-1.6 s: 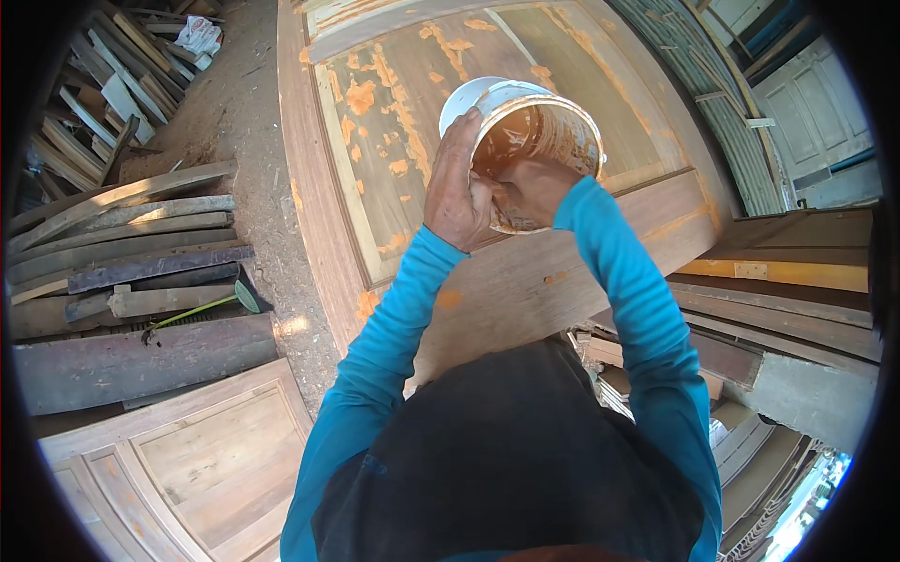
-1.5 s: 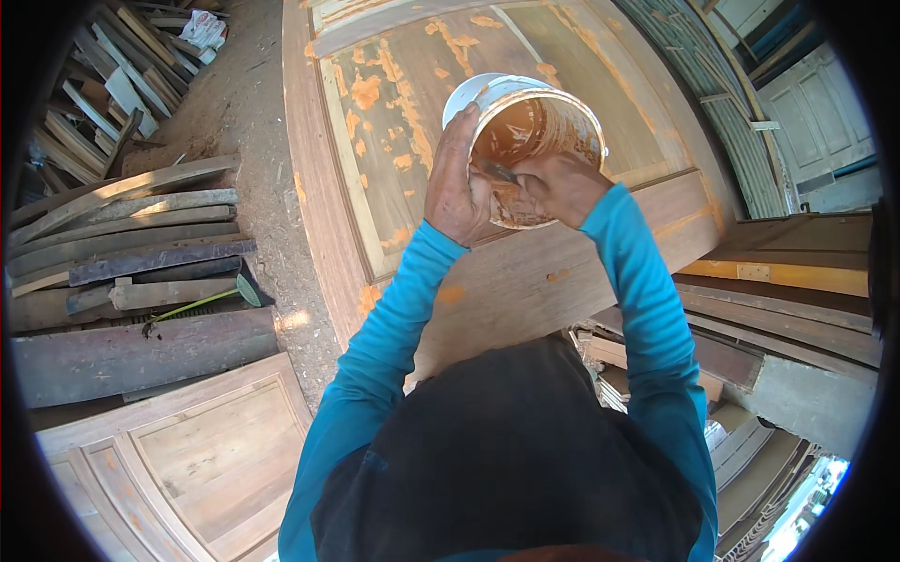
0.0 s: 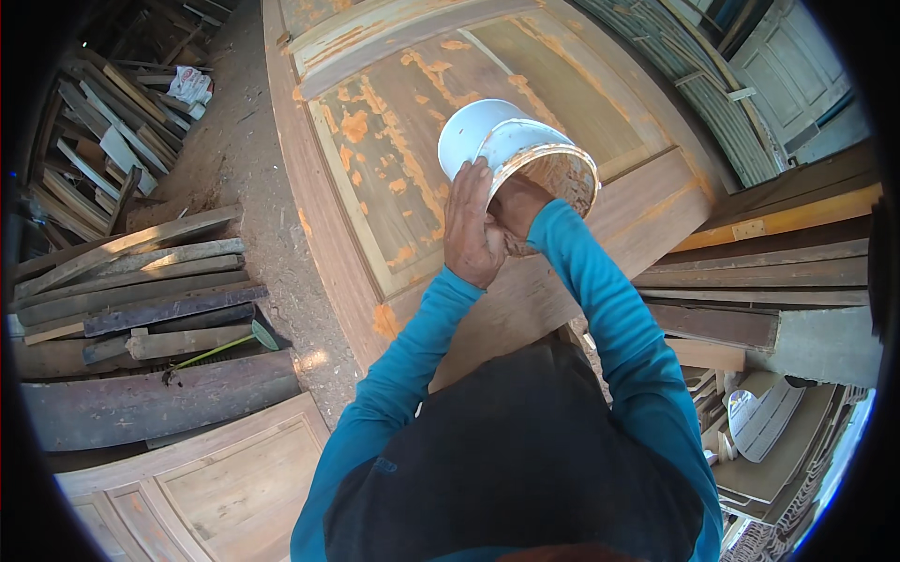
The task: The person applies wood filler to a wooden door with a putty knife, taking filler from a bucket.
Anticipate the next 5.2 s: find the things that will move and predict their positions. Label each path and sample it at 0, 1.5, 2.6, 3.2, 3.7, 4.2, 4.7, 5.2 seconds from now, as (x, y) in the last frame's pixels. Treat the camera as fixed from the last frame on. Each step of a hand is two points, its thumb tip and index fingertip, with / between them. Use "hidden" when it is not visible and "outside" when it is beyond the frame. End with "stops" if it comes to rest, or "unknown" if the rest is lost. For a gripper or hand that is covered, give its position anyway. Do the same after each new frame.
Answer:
white bucket of wood filler: (515, 162) (375, 186) stops
metal putty knife: hidden (586, 277) (594, 270) (572, 288) (556, 311) (582, 369) (561, 426) (547, 444)
left hand: (481, 220)/(486, 166) (329, 281)/(298, 271) (328, 288)/(331, 294) (332, 286)/(333, 290) (332, 289)/(329, 287) (306, 244)/(300, 243) (354, 248)/(345, 240) (394, 241)/(388, 232)
right hand: (491, 198)/(481, 189) (594, 290)/(591, 271) (604, 289)/(600, 268) (577, 303)/(575, 279) (564, 331)/(562, 310) (574, 392)/(584, 367) (548, 452)/(571, 426) (526, 464)/(549, 446)

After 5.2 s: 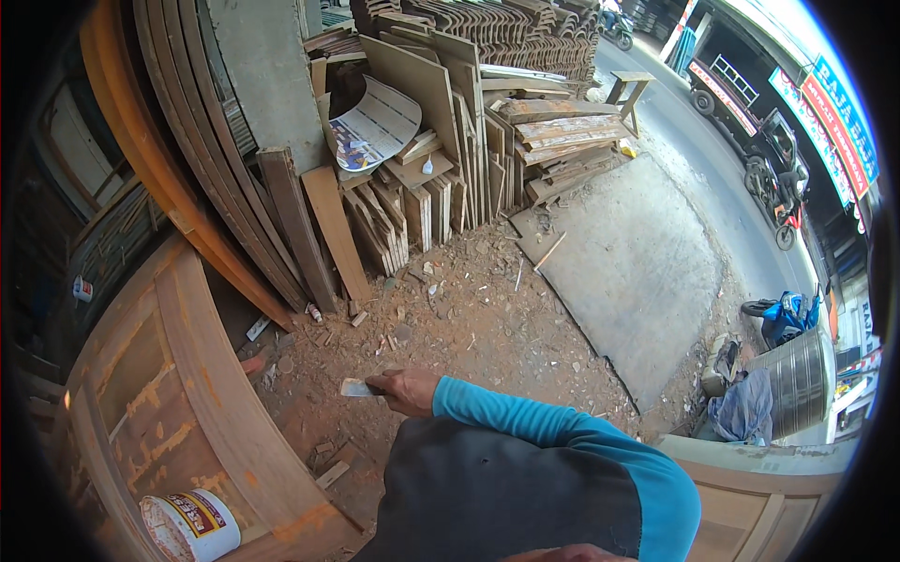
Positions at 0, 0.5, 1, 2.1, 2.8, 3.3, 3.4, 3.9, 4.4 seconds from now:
metal putty knife: (363, 388) (368, 446) (341, 446) (303, 406) (295, 422) (278, 421) (277, 427) (300, 418) (402, 358)
left hand: (265, 518)/(264, 521) (257, 503)/(256, 505) (261, 526)/(262, 526) outside outside outside outside outside outside
right hand: (391, 401)/(367, 383) (396, 459)/(376, 442) (371, 452)/(346, 437) (328, 407)/(302, 396) (321, 429)/(291, 415) (306, 424)/(274, 412) (308, 424)/(273, 419) (332, 400)/(309, 406) (409, 358)/(406, 358)

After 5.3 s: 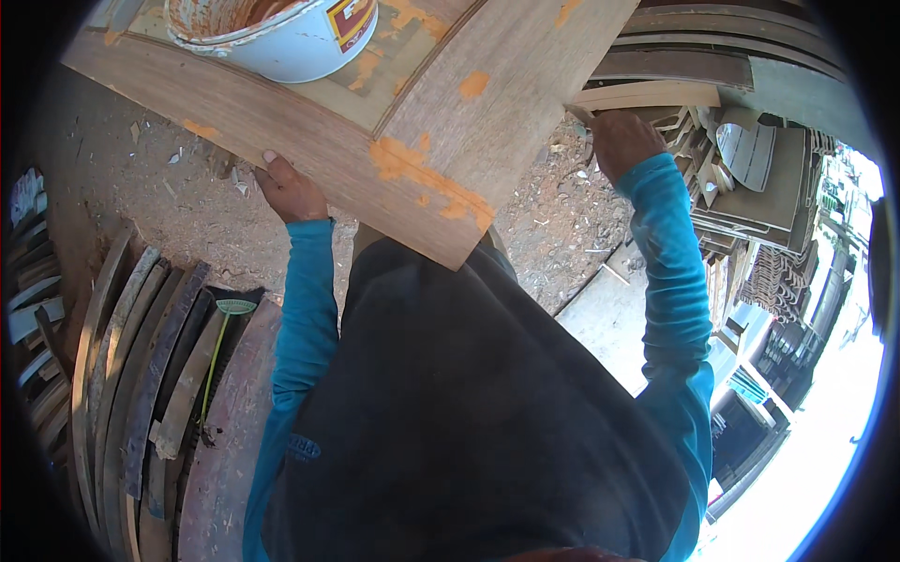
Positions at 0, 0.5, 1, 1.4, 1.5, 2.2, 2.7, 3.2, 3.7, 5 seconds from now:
white bucket of wood filler: (274, 31) (274, 31) (274, 31) (274, 31) (274, 31) (274, 31) (274, 31) (274, 31) (274, 31) outside
metal putty knife: (582, 117) (578, 63) (571, 51) (571, 38) (570, 37) (542, 80) (580, 36) (572, 37) (516, 98) (502, 197)
left hand: (265, 154)/(272, 148) (272, 154)/(267, 147) (273, 159)/(269, 153) (272, 158)/(269, 151) (272, 157)/(269, 150) (280, 155)/(271, 150) (278, 158)/(273, 150) (274, 156)/(271, 149) (284, 160)/(280, 154) outside
right hand: (599, 133)/(604, 133) (599, 91)/(591, 75) (581, 73)/(578, 56) (586, 58)/(580, 44) (587, 57)/(579, 47) (545, 104)/(546, 92) (586, 50)/(580, 38) (595, 58)/(592, 53) (520, 133)/(521, 113) (508, 219)/(495, 188)

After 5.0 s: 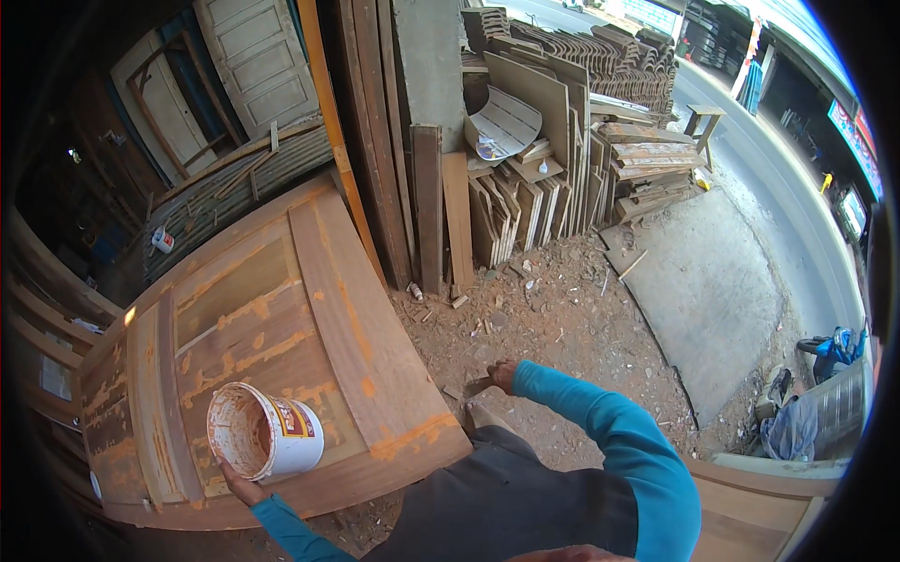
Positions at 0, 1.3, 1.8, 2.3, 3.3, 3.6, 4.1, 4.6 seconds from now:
white bucket of wood filler: (264, 433) (259, 433) (262, 435) (262, 439) (263, 436) (261, 437) (289, 440) (298, 434)
metal putty knife: (480, 385) (555, 441) (532, 373) (441, 357) (449, 361) (467, 348) (322, 389) hidden
left hand: (212, 462)/(217, 449) (206, 440)/(207, 433) (204, 456)/(213, 443) (207, 463)/(216, 448) (210, 457)/(217, 442) (212, 459)/(217, 442) (257, 465)/(248, 443) (268, 456)/(257, 430)
right hand: (499, 386)/(471, 388) (562, 452)/(558, 447) (533, 378)/(538, 380) (452, 359)/(463, 353) (458, 369)/(470, 365) (474, 357)/(481, 354) (351, 399)/(322, 386) (319, 446)/(308, 443)

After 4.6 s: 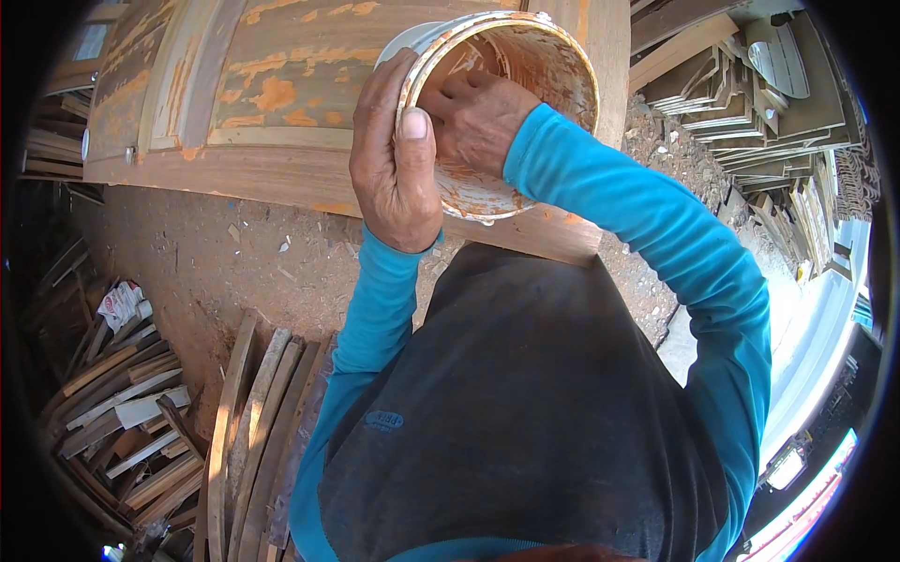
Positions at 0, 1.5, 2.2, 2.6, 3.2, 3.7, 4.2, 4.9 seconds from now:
white bucket of wood filler: (495, 110) (475, 94) (448, 67) (380, 65) (322, 93) (329, 100) (330, 102) (346, 115)
metal putty knife: hidden hidden (567, 65) (653, 81) (595, 107) (590, 108) (592, 109) (586, 172)
left hand: (411, 113)/(410, 60) (396, 69)/(395, 40) (354, 46)/(361, 25) (281, 72)/(291, 55) (231, 99)/(243, 86) (227, 96)/(239, 85) (226, 96)/(237, 86) (229, 89)/(247, 71)
right hand: (453, 134)/(436, 120) (489, 127)/(483, 119) (594, 107)/(570, 95) (653, 108)/(635, 87) (628, 124)/(604, 106) (628, 121)/(604, 108) (626, 130)/(600, 111) (609, 198)/(592, 175)

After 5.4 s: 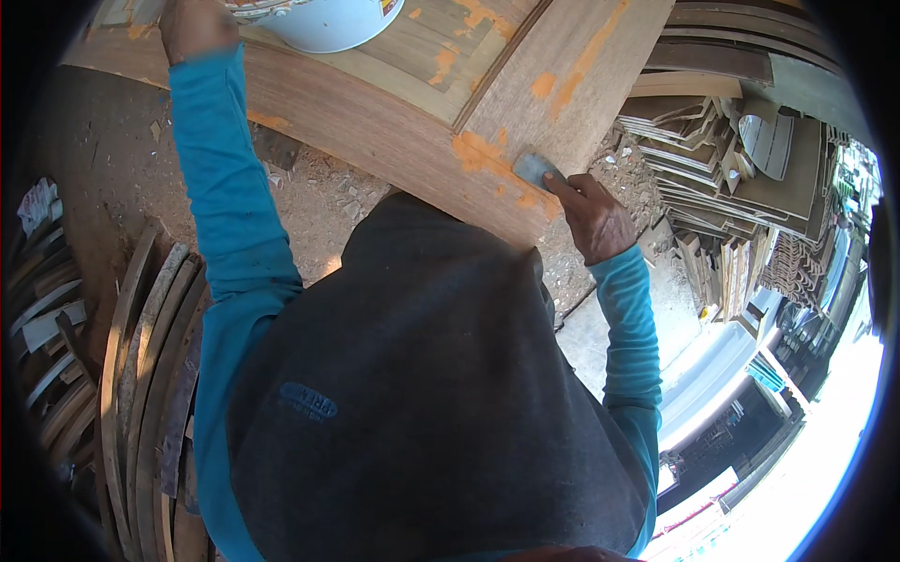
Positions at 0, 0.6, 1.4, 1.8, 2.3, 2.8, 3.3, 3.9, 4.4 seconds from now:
metal putty knife: (539, 173) (548, 154) (577, 137) (588, 76) (539, 215) (499, 200) (463, 242) (461, 301) (395, 277)
left hand: outside outside outside outside outside (195, 62)/(203, 40) (336, 227)/(333, 204) (375, 185)/(378, 140) (362, 164)/(375, 110)
right hand: (573, 205)/(553, 183) (580, 183)/(562, 159) (602, 163)/(591, 137) (595, 100)/(594, 87) (552, 250)/(549, 222) (491, 245)/(499, 214) (471, 277)/(471, 245) (461, 314)/(469, 293) (387, 307)/(400, 288)

